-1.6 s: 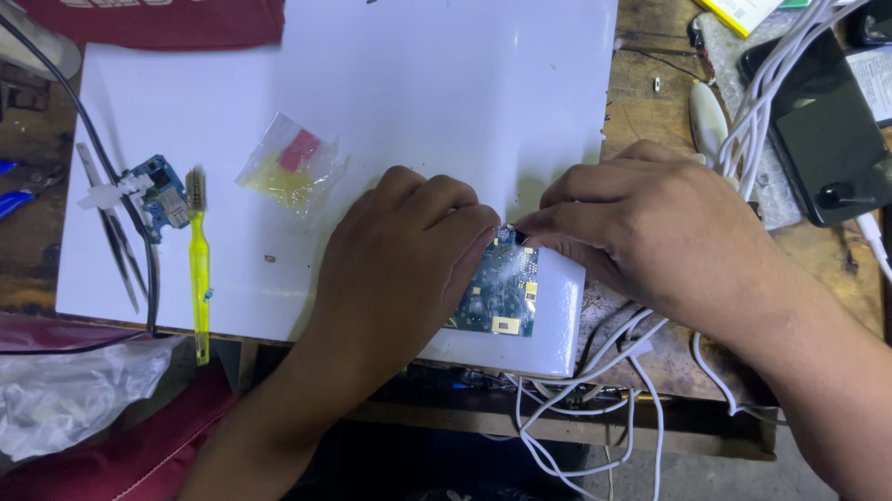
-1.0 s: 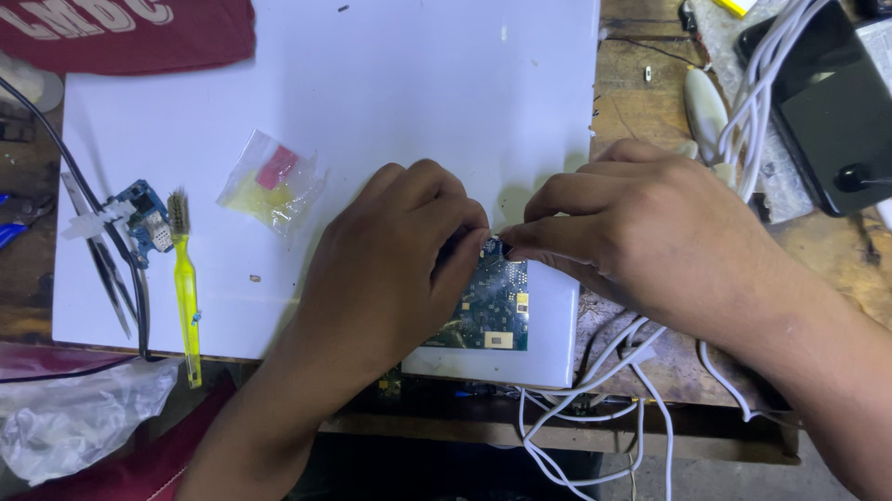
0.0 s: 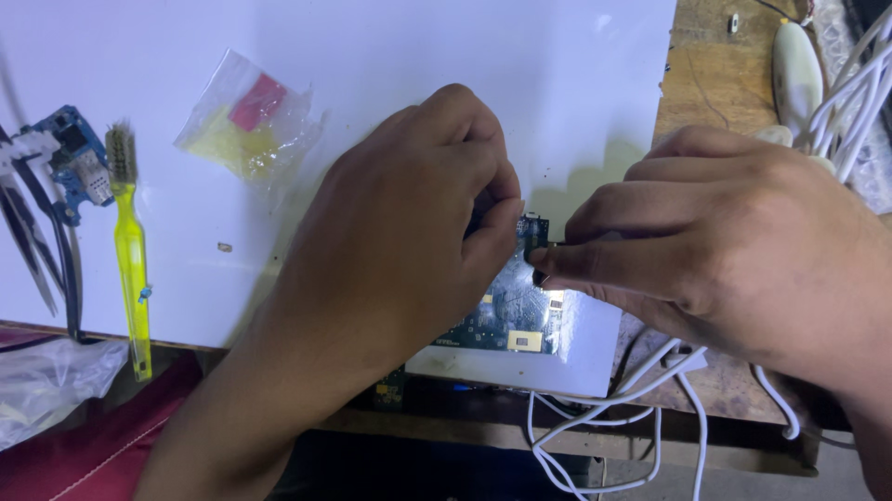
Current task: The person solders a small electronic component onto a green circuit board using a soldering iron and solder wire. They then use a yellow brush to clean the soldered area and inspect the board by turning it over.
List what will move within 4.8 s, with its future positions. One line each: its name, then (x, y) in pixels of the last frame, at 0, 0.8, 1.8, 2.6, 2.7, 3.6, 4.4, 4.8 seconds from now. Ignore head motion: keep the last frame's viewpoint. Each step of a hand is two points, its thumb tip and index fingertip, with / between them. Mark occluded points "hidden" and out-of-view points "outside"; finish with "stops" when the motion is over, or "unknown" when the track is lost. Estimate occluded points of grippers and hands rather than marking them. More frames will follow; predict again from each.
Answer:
green circuit board: (499, 295) (504, 294) (503, 300) (497, 305) (499, 305) (507, 313) (464, 326) (464, 326)
tiny metal electronic component: hidden (518, 220) (521, 224) (518, 227) (520, 226) hidden (560, 273) (556, 273)
left hand: (513, 212)/(488, 208) (508, 239)/(500, 224) (474, 279)/(505, 229) (489, 262)/(501, 237) (486, 268)/(500, 235) (519, 241)/(504, 221) (547, 275)/(532, 265) (539, 290)/(535, 267)
right hand: (578, 299)/(546, 272) (569, 301)/(548, 277) (571, 309)/(552, 283) (568, 312)/(556, 286) (574, 312)/(566, 285) (556, 311)/(585, 285) (567, 270)/(583, 239) (573, 287)/(586, 253)

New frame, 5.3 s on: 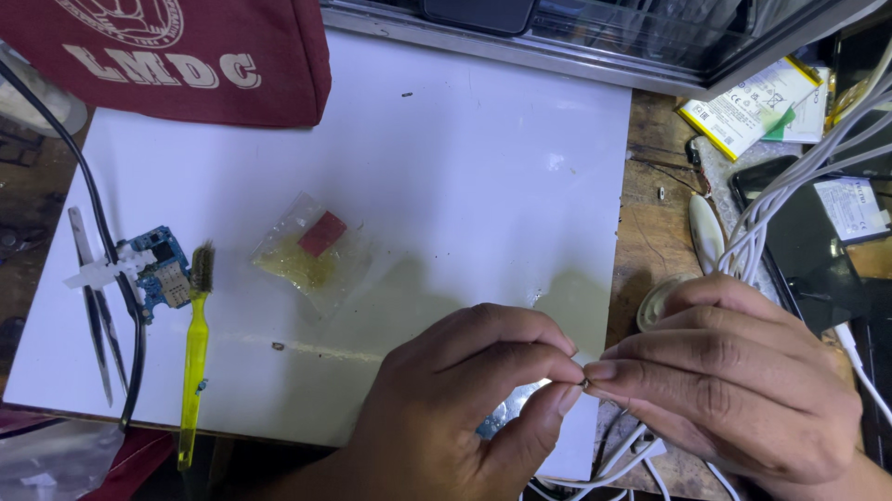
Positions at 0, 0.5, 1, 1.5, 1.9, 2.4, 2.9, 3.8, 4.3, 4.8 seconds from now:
tiny metal electronic component: (584, 381) (580, 384) (583, 382) (576, 373) (574, 375) (568, 365) (565, 360) (557, 386) (565, 367) (561, 361)
left hand: (572, 392)/(561, 379) (557, 389)/(559, 378) (561, 392)/(556, 376) (557, 394)/(564, 380) (562, 383)/(555, 370) (554, 375)/(555, 361) (557, 374)/(547, 357) (551, 385)/(545, 368) (555, 386)/(551, 363) (551, 370)/(547, 347)
right hand: (597, 398)/(603, 361) (609, 409)/(594, 369) (611, 411)/(597, 374) (599, 384)/(587, 362) (592, 375)/(584, 357) (597, 362)/(583, 348) (581, 353)/(580, 348) (569, 386)/(566, 378) (574, 377)/(575, 366) (580, 369)/(579, 355)

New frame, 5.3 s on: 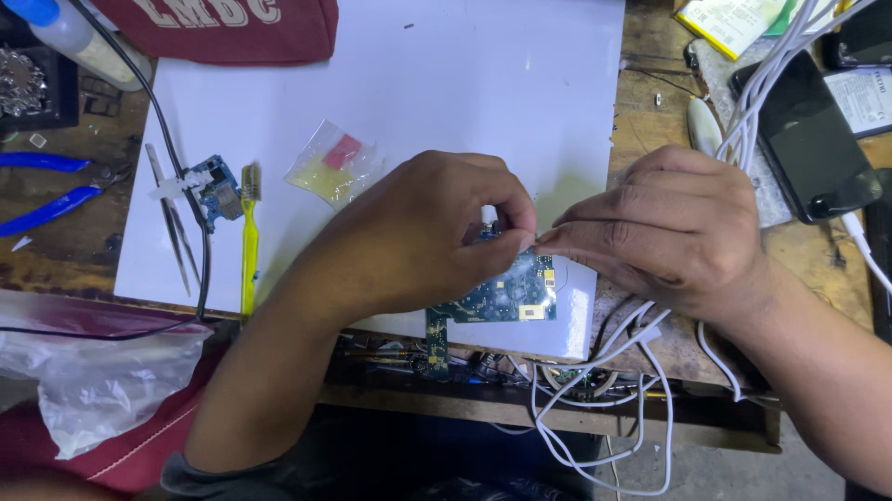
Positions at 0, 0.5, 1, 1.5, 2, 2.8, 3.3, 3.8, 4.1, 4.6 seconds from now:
green circuit board: (499, 288) (510, 282) (514, 283) (518, 286) (481, 224) stops
tiny metal electronic component: (535, 242) (519, 227) (529, 223) (540, 220) (553, 215) (564, 233) (559, 237) (568, 251) (581, 259) (584, 271)
left hand: (524, 244)/(519, 236) (510, 230)/(502, 224) (520, 231)/(514, 222) (523, 234)/(517, 224) (540, 225)/(532, 214) (551, 250)/(547, 237) (551, 251)/(548, 230) (559, 263)/(556, 248) (559, 269)/(559, 253) (563, 282)/(567, 254)
right hand: (548, 250)/(561, 234) (568, 264)/(559, 248) (563, 267)/(573, 247) (564, 270)/(572, 250) (563, 249)/(580, 215) (564, 249)/(584, 220) (566, 240)/(577, 227) (570, 254)/(591, 229) (584, 269)/(598, 245) (575, 268)/(595, 251)

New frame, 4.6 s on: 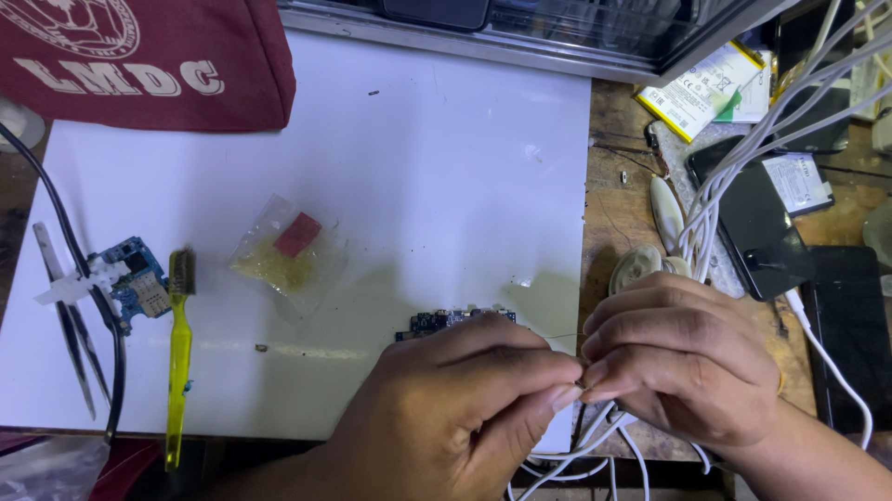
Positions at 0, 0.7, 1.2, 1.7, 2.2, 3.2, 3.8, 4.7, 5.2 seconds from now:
green circuit board: (453, 323) (453, 323) (453, 323) (453, 323) (453, 323) (453, 323) (453, 323) (453, 323) (501, 375)
tiny metal electronic component: (581, 387) (599, 398) (588, 394) (580, 389) (582, 400) (572, 384) (571, 384) (497, 299) (501, 307)
left hand: (561, 401)/(565, 374) (588, 404)/(589, 377) (579, 395)/(576, 379) (568, 393)/(571, 375) (558, 410)/(558, 387) (563, 404)/(552, 387) (561, 402)/(553, 384) (493, 311)/(487, 298) (496, 319)/(491, 307)
right hand: (567, 374)/(591, 363) (586, 410)/(608, 374) (581, 397)/(596, 373) (578, 384)/(594, 368) (576, 394)/(593, 381) (580, 384)/(587, 366) (580, 386)/(590, 363) (545, 343)/(552, 294) (527, 365)/(536, 302)

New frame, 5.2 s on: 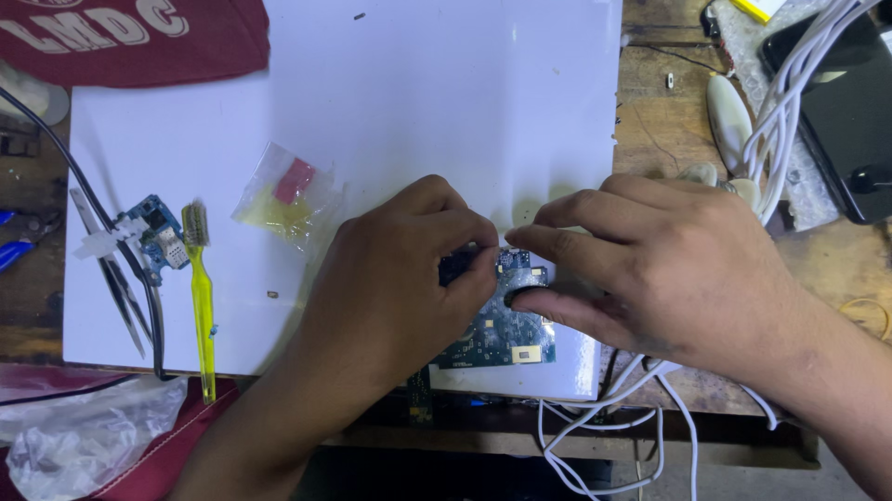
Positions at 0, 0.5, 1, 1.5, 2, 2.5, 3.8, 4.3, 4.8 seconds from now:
green circuit board: (491, 317) (506, 313) (503, 311) (481, 349) (562, 304) (584, 367) (597, 416) stops
tiny metal electronic component: (499, 248) (500, 239) (501, 230) (451, 190) (545, 350) (594, 374) hidden hidden hidden
left hand: (492, 260)/(489, 247) (499, 258)/(491, 250) (495, 238)/(488, 226) (440, 203)/(431, 202) (521, 341)/(513, 333) (534, 356)/(566, 356) (579, 426)/(589, 430) (586, 433)/(589, 425) (588, 433)/(585, 437)
right hand: (524, 309)/(537, 242) (526, 310)/(534, 248) (528, 323)/(539, 245) (537, 343)/(525, 291) (601, 310)/(603, 284) (597, 389)/(547, 334) (603, 420)/(555, 368) (609, 437)/(560, 369) (602, 435)/(564, 368)

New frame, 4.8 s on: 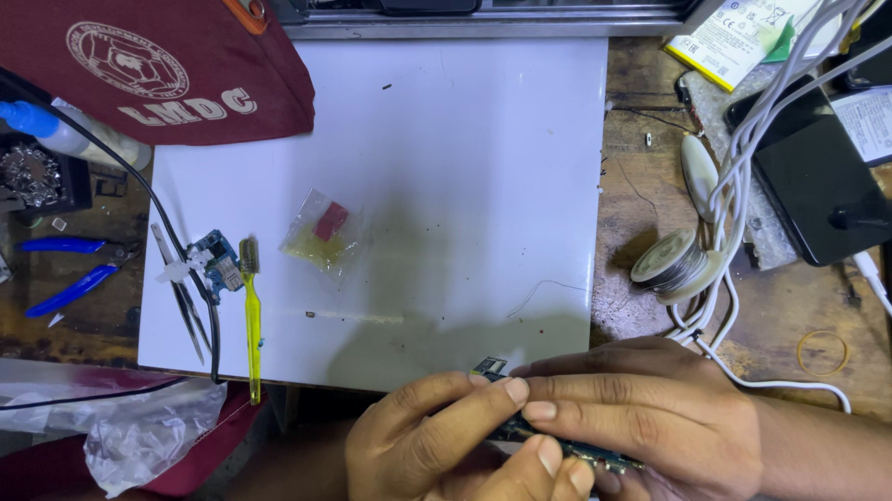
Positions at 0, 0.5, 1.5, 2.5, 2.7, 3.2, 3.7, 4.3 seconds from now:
green circuit board: (557, 441) (549, 441) (544, 436) (547, 439) (576, 461) (569, 469) (569, 462) (516, 335)
left hand: (568, 454)/(562, 458) (560, 457)/(560, 445) (559, 458)/(543, 442) (562, 444)/(560, 444) (578, 447)/(542, 442) (568, 466)/(537, 451) (568, 469)/(539, 459) (492, 305)/(472, 287)
right hand: (579, 457)/(544, 393) (577, 464)/(542, 398) (579, 453)/(534, 391) (575, 454)/(535, 395) (574, 458)/(539, 408) (561, 474)/(533, 409) (570, 469)/(540, 413) (532, 355)/(527, 280)

